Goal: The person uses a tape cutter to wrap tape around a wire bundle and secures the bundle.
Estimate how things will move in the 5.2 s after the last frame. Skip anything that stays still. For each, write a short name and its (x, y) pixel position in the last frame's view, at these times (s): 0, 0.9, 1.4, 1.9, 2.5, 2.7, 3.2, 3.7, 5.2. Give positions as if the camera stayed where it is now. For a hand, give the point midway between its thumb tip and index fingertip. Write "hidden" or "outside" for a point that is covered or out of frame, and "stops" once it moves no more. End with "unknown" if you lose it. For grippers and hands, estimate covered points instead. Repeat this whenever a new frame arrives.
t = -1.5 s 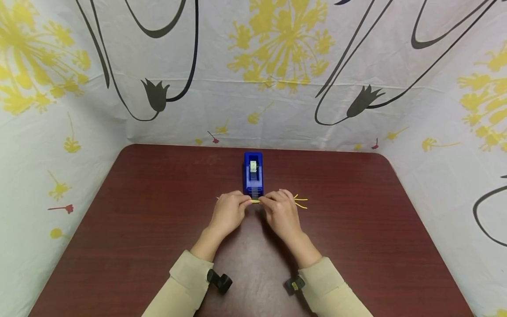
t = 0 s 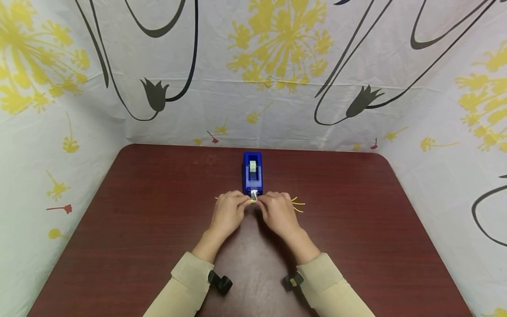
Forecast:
left hand: (255, 200) (254, 199) (254, 197) (254, 197) (255, 197) (254, 197) (254, 196) (254, 195) (257, 184)

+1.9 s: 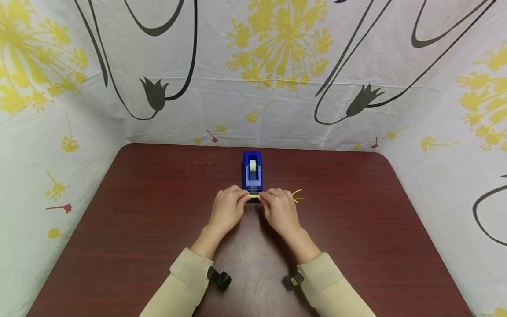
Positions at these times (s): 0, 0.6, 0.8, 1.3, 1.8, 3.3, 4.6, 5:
left hand: (254, 196) (255, 197) (254, 196) (254, 196) (254, 195) (256, 183) stops

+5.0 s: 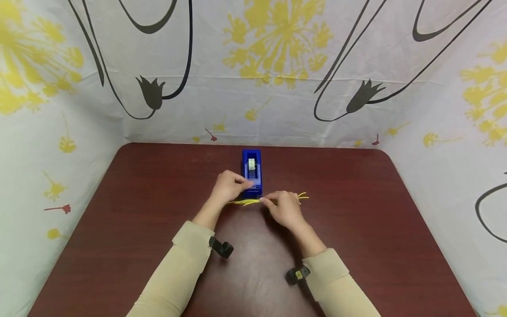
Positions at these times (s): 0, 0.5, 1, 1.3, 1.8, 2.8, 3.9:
left hand: (256, 184) (253, 182) (257, 197) stops

